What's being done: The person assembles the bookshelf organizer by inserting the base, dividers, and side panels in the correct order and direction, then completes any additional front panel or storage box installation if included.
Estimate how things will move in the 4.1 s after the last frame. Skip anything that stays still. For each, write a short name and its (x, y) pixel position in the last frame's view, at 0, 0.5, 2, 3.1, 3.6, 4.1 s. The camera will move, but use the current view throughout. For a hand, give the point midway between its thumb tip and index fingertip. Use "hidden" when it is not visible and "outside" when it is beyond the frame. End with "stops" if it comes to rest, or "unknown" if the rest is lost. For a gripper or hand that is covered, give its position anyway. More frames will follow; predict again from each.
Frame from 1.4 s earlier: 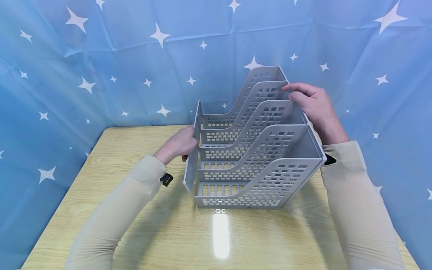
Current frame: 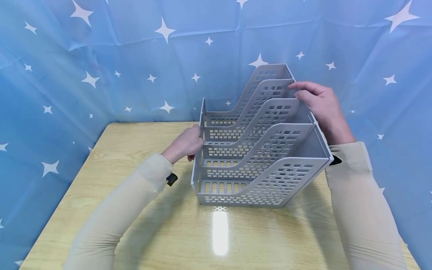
gray slotted file organizer: (260, 144) (260, 144) (259, 144) (260, 145) (253, 145) (241, 149)
gray front panel strip: (198, 147) (199, 147) (201, 156) (202, 158) (199, 167) (202, 185)
left hand: (205, 136) (207, 128) (214, 129) (212, 131) (202, 139) (194, 158)
right hand: (297, 89) (296, 89) (297, 88) (308, 103) (330, 131) (328, 115)

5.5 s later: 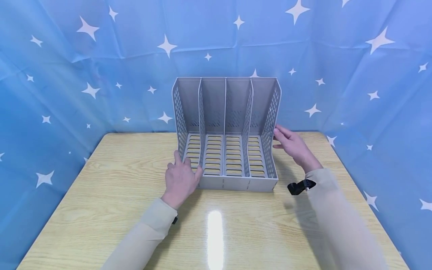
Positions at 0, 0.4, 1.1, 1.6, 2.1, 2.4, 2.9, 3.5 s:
left hand: (198, 164) (199, 164) (181, 147) (164, 143) (163, 144) (164, 146) (161, 150) (163, 153)
right hand: (279, 126) (276, 133) (291, 143) (304, 146) (300, 148) (299, 149) (302, 151) (302, 154)

